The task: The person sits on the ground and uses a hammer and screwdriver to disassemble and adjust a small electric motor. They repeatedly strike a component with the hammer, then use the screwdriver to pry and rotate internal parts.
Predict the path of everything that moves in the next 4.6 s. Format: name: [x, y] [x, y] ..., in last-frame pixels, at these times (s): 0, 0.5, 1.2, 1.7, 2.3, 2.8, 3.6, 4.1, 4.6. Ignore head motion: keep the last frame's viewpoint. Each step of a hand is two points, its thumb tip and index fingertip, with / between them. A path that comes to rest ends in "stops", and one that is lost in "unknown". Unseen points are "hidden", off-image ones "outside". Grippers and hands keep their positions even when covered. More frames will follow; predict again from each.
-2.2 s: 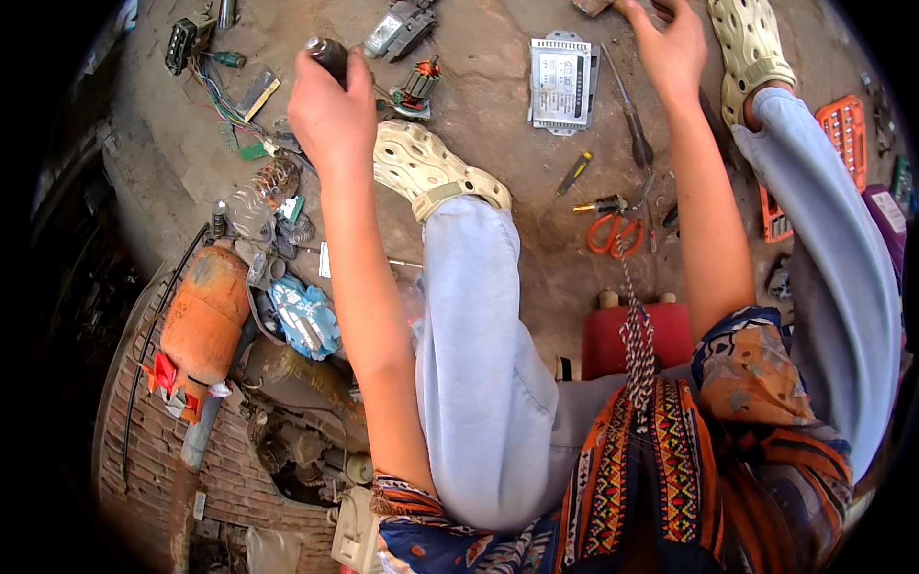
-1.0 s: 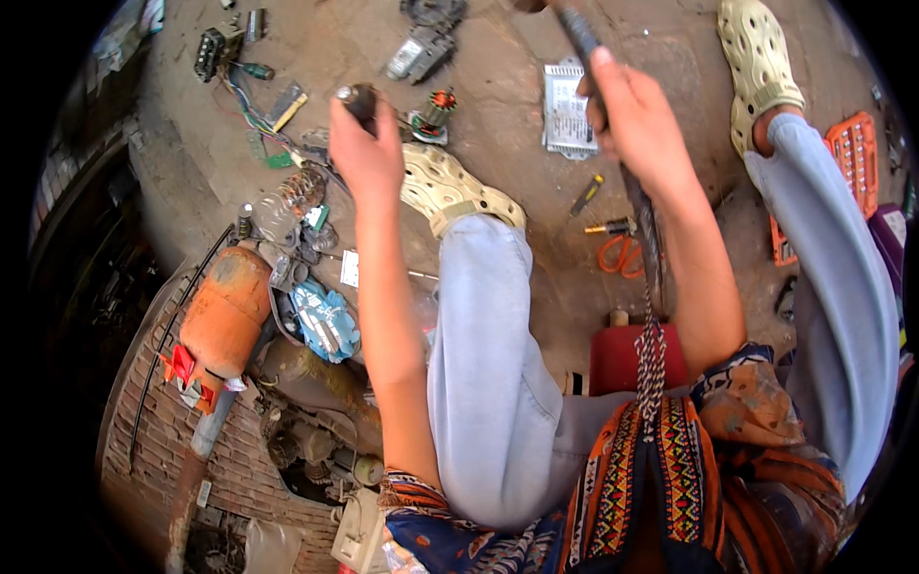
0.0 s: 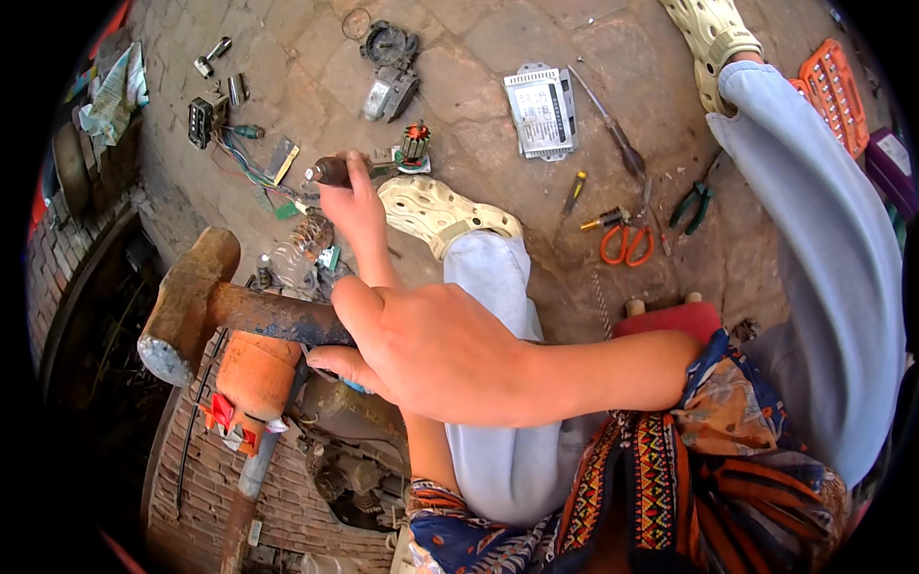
rusty hammer: [309, 321] [326, 277] [317, 304] [303, 319] [283, 282] [224, 239] [322, 207] [322, 222] [334, 204]
large flat screwdriver with brown handle: [342, 172] [354, 162] [341, 181] [344, 172] [338, 168] [339, 174] [344, 166] [352, 163] [359, 160]
left hand: [352, 154]/[353, 157] [366, 147]/[366, 154] [350, 166]/[356, 172] [356, 158]/[358, 162] [348, 152]/[353, 154] [350, 163]/[351, 164] [355, 158]/[352, 156] [373, 164]/[366, 154] [376, 159]/[372, 150]
right hand: [332, 367]/[379, 328] [355, 308]/[381, 268] [344, 334]/[341, 257] [335, 341]/[366, 301] [307, 317]/[346, 266] [220, 274]/[281, 259] [321, 231]/[376, 203] [327, 243]/[380, 216] [336, 228]/[394, 211]

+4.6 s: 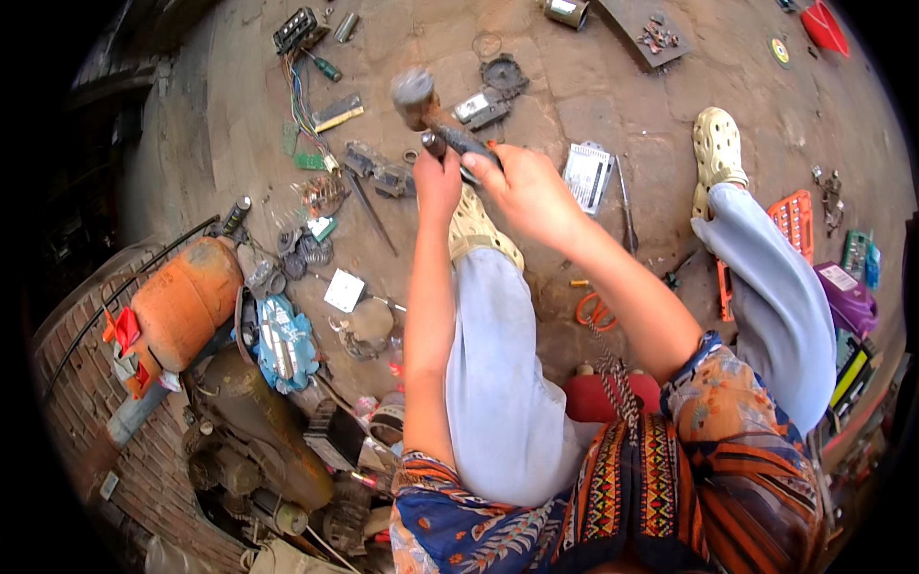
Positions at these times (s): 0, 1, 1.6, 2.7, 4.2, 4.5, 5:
rusty hammer: [467, 145] [442, 198] [444, 209] [622, 180] [625, 193] stops
large flat screwdriver with brown handle: [435, 145] [451, 152] [448, 152] [477, 126] stops
left hand: [452, 152]/[449, 144] [445, 154]/[446, 156] [437, 151]/[440, 153] [419, 169]/[416, 127] [374, 64]/[367, 83] [368, 77]/[352, 94] [355, 102]/[343, 120]
right hand: [467, 160]/[499, 181] [436, 237]/[467, 223] [432, 253]/[463, 239] [610, 182]/[622, 201] [503, 184]/[507, 182] [509, 198]/[514, 197] [495, 199]/[499, 198]

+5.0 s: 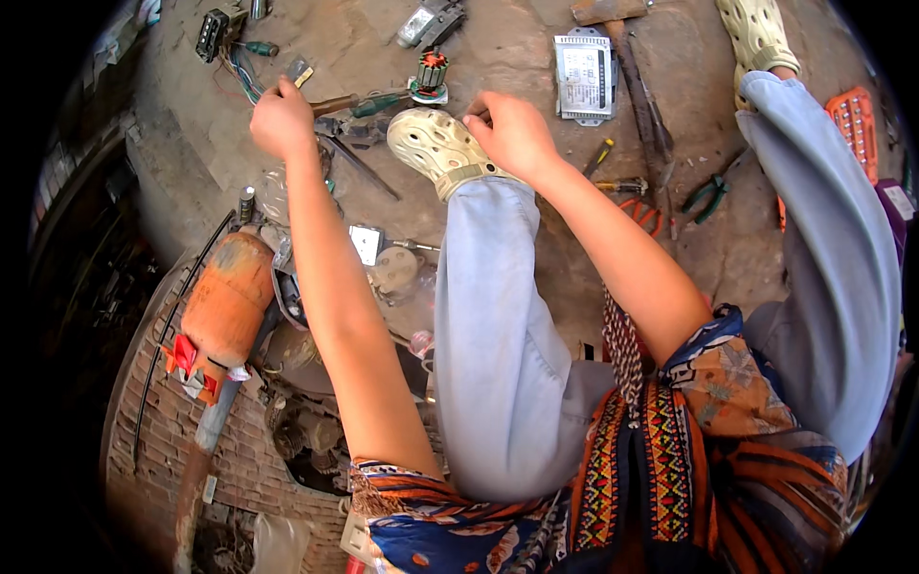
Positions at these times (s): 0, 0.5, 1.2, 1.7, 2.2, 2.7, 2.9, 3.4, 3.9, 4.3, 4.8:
large flat screwdriver with brown handle: [335, 103] [353, 102] [336, 81] [466, 140] [508, 135] [419, 165] [417, 313] [526, 547] [506, 453] [510, 459] [499, 448]
green-handled screwdriver: [376, 105] [376, 105] [376, 105] [376, 105] [442, 92] [322, 286] [352, 474] outside outside outside outside
electric motor with exposed armature and gear housing: [429, 79] [429, 79] [429, 79] [429, 79] [436, 83] [265, 175] [229, 355] [419, 535] [486, 496] [501, 510] [490, 493]
left hand: [283, 76]/[283, 95] [296, 74]/[300, 93] [330, 52]/[338, 66] [444, 156]/[434, 126] [424, 111]/[400, 69] [289, 213]/[186, 205] [262, 341]/[182, 408] [432, 479]/[363, 532] [482, 510]/[437, 484] [473, 538]/[454, 502] [461, 517]/[444, 474]
right hand: [470, 120]/[476, 115] [452, 121]/[459, 117] [467, 80]/[474, 77] [433, 107]/[436, 123] [496, 131]/[486, 121] [441, 243]/[414, 194] [457, 439]/[411, 381] outside/[493, 552] [506, 535]/[485, 471] [493, 539]/[494, 478] [483, 531]/[488, 463]

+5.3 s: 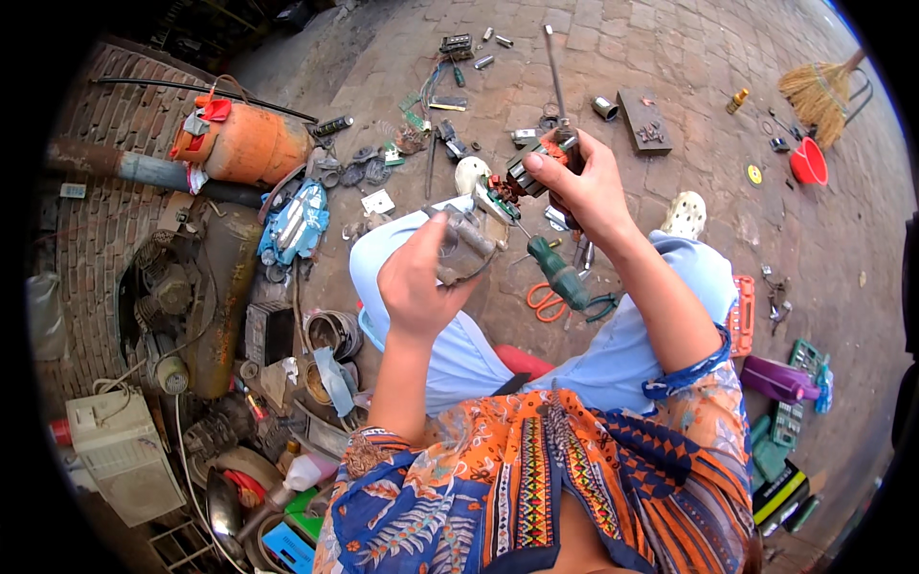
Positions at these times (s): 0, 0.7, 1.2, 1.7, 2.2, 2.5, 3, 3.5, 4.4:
large flat screwdriver with brown handle: [563, 129] [562, 110] [532, 115] [531, 117] [560, 117] [582, 108] [572, 123] [578, 113] [591, 196]
green-handled screwdriver: [554, 268] [552, 238] [524, 216] [497, 196] [471, 177] [492, 166] [490, 196] [484, 211] [410, 123]
electric motor with exposed armature and gear housing: [491, 204] [504, 200] [488, 205] [504, 219] [556, 220] [580, 219] [588, 239] [587, 226] [498, 116]
left hand: [478, 258]/[440, 219] [499, 273]/[480, 230] [501, 275]/[462, 235] [516, 300]/[470, 238] [498, 281]/[500, 226] [545, 304]/[473, 215] [481, 238]/[591, 238] [495, 234]/[590, 222] [408, 143]/[472, 117]
right hand: [525, 157]/[537, 158] [582, 143]/[534, 125] [556, 152]/[526, 157] [568, 158]/[522, 166] [592, 126]/[548, 150] [625, 124]/[568, 135] [642, 145]/[573, 148] [607, 114]/[549, 120] [583, 205]/[593, 210]

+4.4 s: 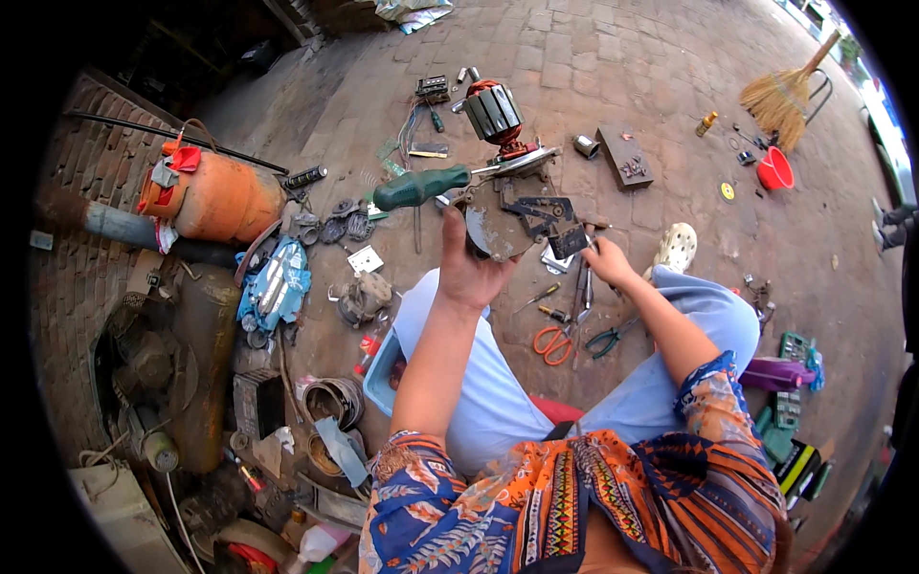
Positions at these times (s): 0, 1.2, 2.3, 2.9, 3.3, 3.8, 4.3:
large flat screwdriver with brown handle: [593, 241] [545, 349] stops
green-handled screwdriver: [431, 184] [406, 207] [539, 274] [599, 251] [577, 229] [584, 223] [576, 218]
electric motor with exposed armature and gear housing: [514, 172] [491, 179] [547, 203] [548, 206] [546, 212] [545, 207] [545, 203]
left hand: [440, 209]/[495, 176] [431, 223]/[470, 191] [537, 247]/[518, 202] [561, 250]/[521, 190] [560, 247]/[522, 197] [562, 245]/[522, 194] [565, 240]/[519, 187]
right hand: [579, 249]/[588, 252] [543, 299]/[545, 293] [595, 200]/[580, 192] [587, 229]/[569, 246] [572, 233]/[570, 247] [577, 230]/[581, 233] [578, 225]/[584, 226]

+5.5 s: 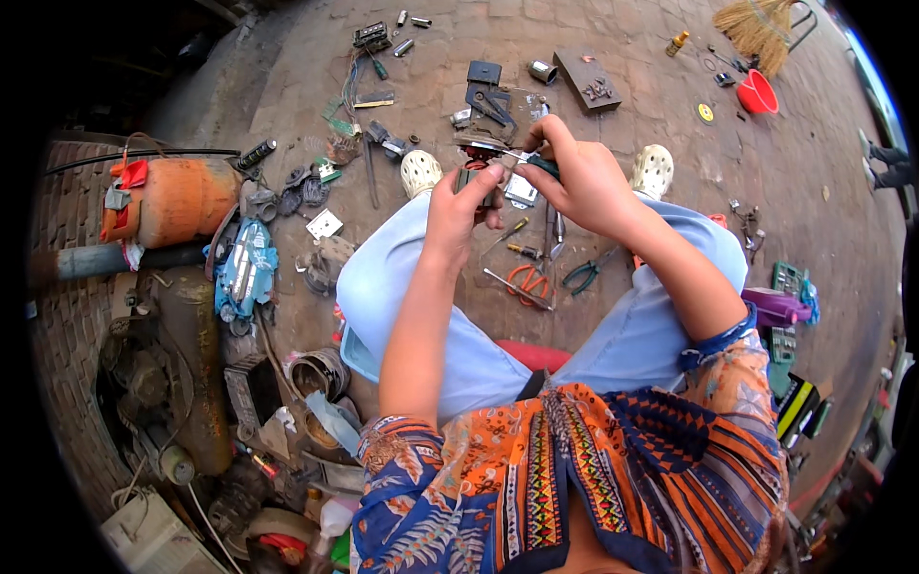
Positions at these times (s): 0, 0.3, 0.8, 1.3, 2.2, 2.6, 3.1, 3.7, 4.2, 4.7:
green-handled screwdriver: [540, 165] [547, 146] [555, 124] [553, 195] stops
electric motor with exposed armature and gear housing: [485, 143] [364, 145] [464, 95] [515, 93] [511, 90] [507, 89] [500, 102] [502, 114] [502, 104] [514, 105]
left hand: [491, 165]/[497, 177] [370, 147]/[387, 162] [462, 115]/[466, 133] [520, 123]/[512, 135] [483, 112]/[519, 134] [484, 104]/[526, 126] [518, 134]/[499, 150] [518, 154]/[486, 156] [518, 148]/[492, 145] [527, 154]/[500, 130]
right hand: [523, 169]/[538, 143] [549, 180]/[565, 162] [527, 132]/[540, 131] [597, 78]/[562, 94] [572, 84]/[536, 94] [553, 80]/[505, 94] [543, 96]/[520, 117] [528, 116]/[513, 129] [537, 112]/[514, 118] [531, 117]/[527, 116]

